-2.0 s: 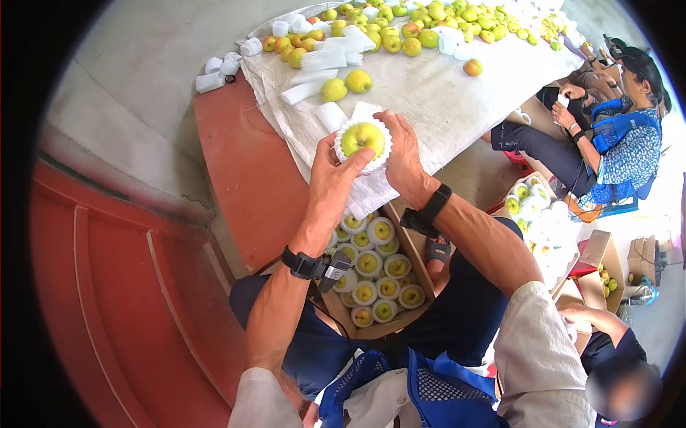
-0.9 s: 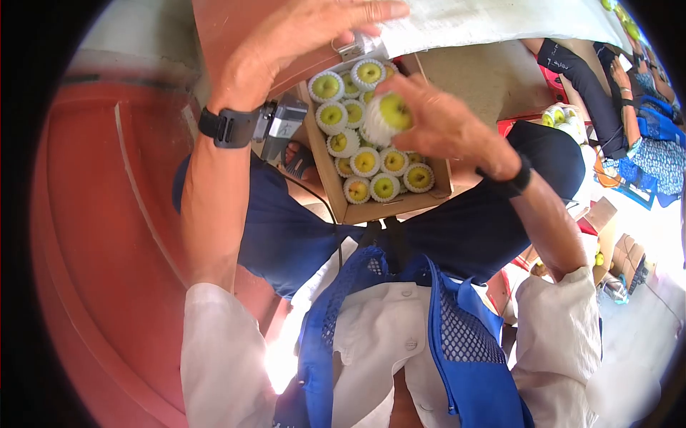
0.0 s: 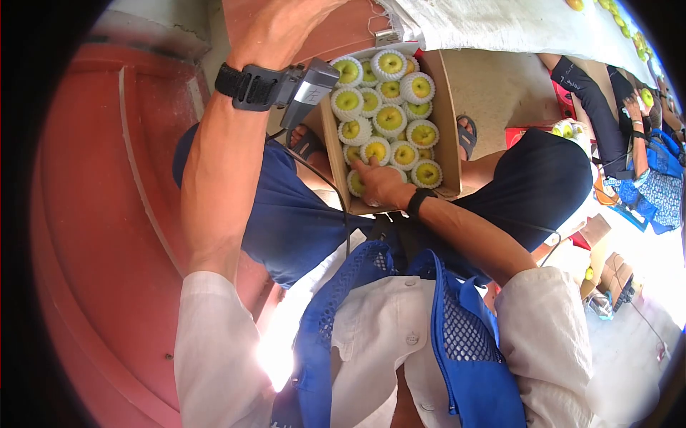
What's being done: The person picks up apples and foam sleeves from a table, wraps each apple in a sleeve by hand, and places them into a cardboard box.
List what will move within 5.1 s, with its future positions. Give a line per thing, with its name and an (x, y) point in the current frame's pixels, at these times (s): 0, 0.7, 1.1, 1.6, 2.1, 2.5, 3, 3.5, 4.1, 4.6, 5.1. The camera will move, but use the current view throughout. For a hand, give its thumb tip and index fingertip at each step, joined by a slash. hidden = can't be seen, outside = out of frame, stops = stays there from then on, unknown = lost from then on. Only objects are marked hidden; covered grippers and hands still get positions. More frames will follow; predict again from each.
right hand: (367, 192)/(357, 165) (366, 166)/(364, 152) outside outside outside outside outside outside outside outside unknown

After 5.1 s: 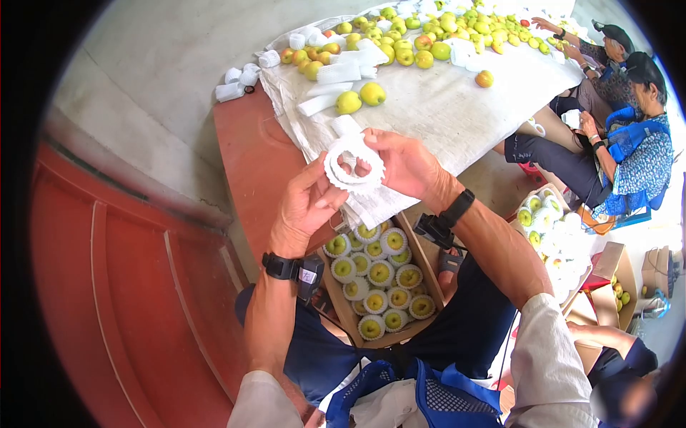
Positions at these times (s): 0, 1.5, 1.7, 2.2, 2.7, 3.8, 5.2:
yellow-green apple: (373, 94) (383, 121) (373, 153) (367, 169) (366, 167) (368, 182) (373, 179)
white foam net sleeve: (354, 165) (281, 132) (289, 136) (309, 146) (319, 146) (334, 148) (360, 179)
left hand: (318, 155)/(341, 154) (264, 143)/(272, 138) (272, 145)/(276, 140) (297, 149)/(303, 147) (305, 149)/(309, 150) (326, 158)/(330, 154) (328, 161)/(348, 157)
right hand: (372, 130)/(362, 137) (387, 133)/(383, 109) (379, 166)/(369, 139) (376, 186)/(361, 154) (371, 184)/(361, 153) (369, 190)/(360, 163) (370, 156)/(359, 158)

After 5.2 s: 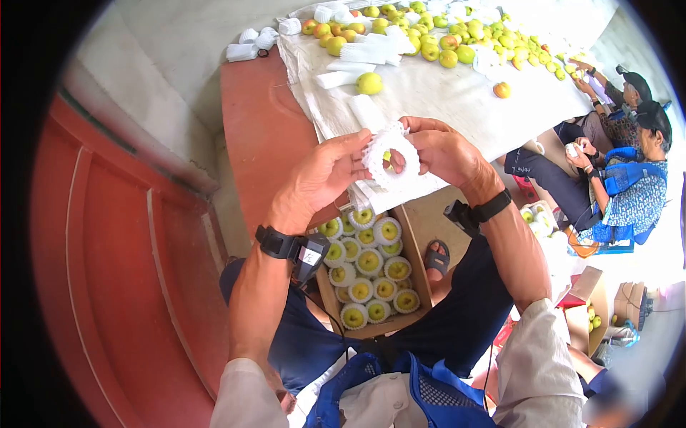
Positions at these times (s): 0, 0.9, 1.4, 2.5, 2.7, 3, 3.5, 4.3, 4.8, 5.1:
yellow-green apple: (386, 157) (386, 157) (386, 165) (387, 152) (392, 153) (396, 153) (399, 151) (406, 202) (383, 253) (347, 291)
white foam net sleeve: (391, 159) (407, 166) (391, 166) (392, 158) (400, 159) (405, 159) (405, 156) (404, 212) (376, 259) (344, 295)
left hand: (360, 134)/(379, 135) (379, 154)/(381, 157) (363, 151)/(364, 155) (364, 140)/(378, 145) (382, 138)/(398, 144) (385, 136)/(396, 139) (383, 136)/(396, 139) (411, 183)/(394, 175) (388, 207)/(378, 191) (383, 191)/(377, 184)
right hand: (407, 138)/(393, 138) (411, 151)/(407, 152) (395, 144)/(393, 145) (400, 127)/(399, 127) (402, 122)/(402, 122) (407, 117)/(407, 115) (428, 120)/(410, 126) (410, 224)/(404, 169) (385, 260)/(377, 232) (342, 296)/(348, 279)

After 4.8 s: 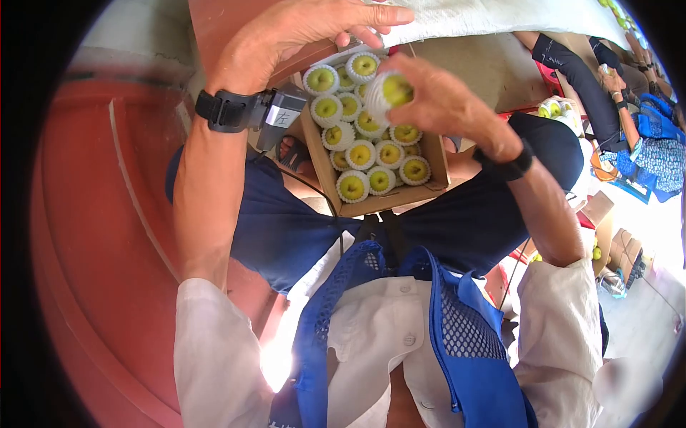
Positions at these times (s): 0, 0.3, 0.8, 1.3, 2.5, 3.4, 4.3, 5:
yellow-green apple: (394, 93) (344, 153) (345, 156) (337, 163) stops
white foam net sleeve: (386, 98) (341, 158) (342, 157) (334, 165) (342, 162) stops
white foam net sleeve: outside outside outside outside outside outside (405, 15) outside
left hand: (409, 13)/(390, 8) outside outside outside outside outside outside outside
right hand: (397, 107)/(386, 70) (338, 160)/(346, 141) (343, 170)/(348, 140) (336, 175)/(337, 153) outside outside outside outside

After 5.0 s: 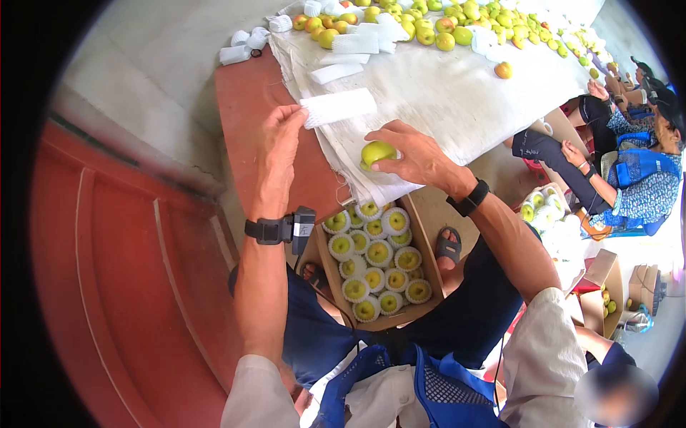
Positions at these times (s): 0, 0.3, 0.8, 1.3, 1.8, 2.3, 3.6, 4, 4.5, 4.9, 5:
yellow-green apple: (378, 155) (376, 139) stops
white foam net sleeve: (338, 107) (351, 109) (365, 118) (366, 127) (369, 121) (370, 128) (372, 117) (352, 133) (334, 127) (360, 120) (365, 127)
left hand: (304, 111)/(303, 110) (330, 107)/(333, 107) (353, 119)/(349, 106) (340, 121)/(349, 113) (353, 135)/(352, 107) (344, 136)/(350, 109) (349, 115)/(351, 114) (348, 127)/(347, 111) (334, 121)/(334, 100) (344, 128)/(341, 100) (350, 130)/(353, 105)
right hand: (380, 168)/(372, 142) (376, 125)/(382, 105) (382, 115)/(380, 112) (389, 115)/(381, 116) (400, 108)/(391, 98) (399, 105)/(384, 97) (391, 107)/(393, 93) (377, 113)/(374, 100) (356, 149)/(359, 124) (387, 110)/(384, 106) (393, 107)/(387, 105)

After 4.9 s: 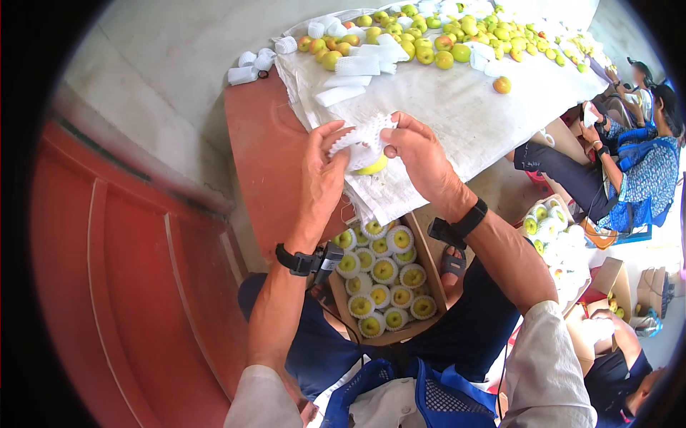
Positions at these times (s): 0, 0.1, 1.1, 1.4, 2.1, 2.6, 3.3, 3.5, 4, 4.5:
yellow-green apple: (371, 163) (371, 163) (368, 163) (370, 160) (362, 142) (357, 143) (369, 162) (371, 167) (383, 170) (378, 165)
white foam net sleeve: (362, 142) (366, 149) (317, 134) (317, 134) (345, 143) (349, 142) (367, 162) (367, 165) (377, 167) (376, 164)
left hand: (346, 151)/(343, 124) (351, 153)/(354, 129) (287, 133)/(304, 124) (290, 134)/(304, 127) (323, 142)/(334, 135) (330, 147)/(344, 132) (351, 154)/(353, 143) (349, 159)/(352, 144) (356, 158)/(360, 150) (351, 158)/(355, 150)
right hand: (385, 134)/(382, 130) (391, 130)/(386, 128) (375, 174)/(363, 144) (375, 175)/(372, 146) (362, 164)/(363, 126) (368, 163)/(365, 122) (384, 150)/(376, 141) (388, 158)/(372, 140) (393, 156)/(388, 150) (398, 147)/(388, 151)

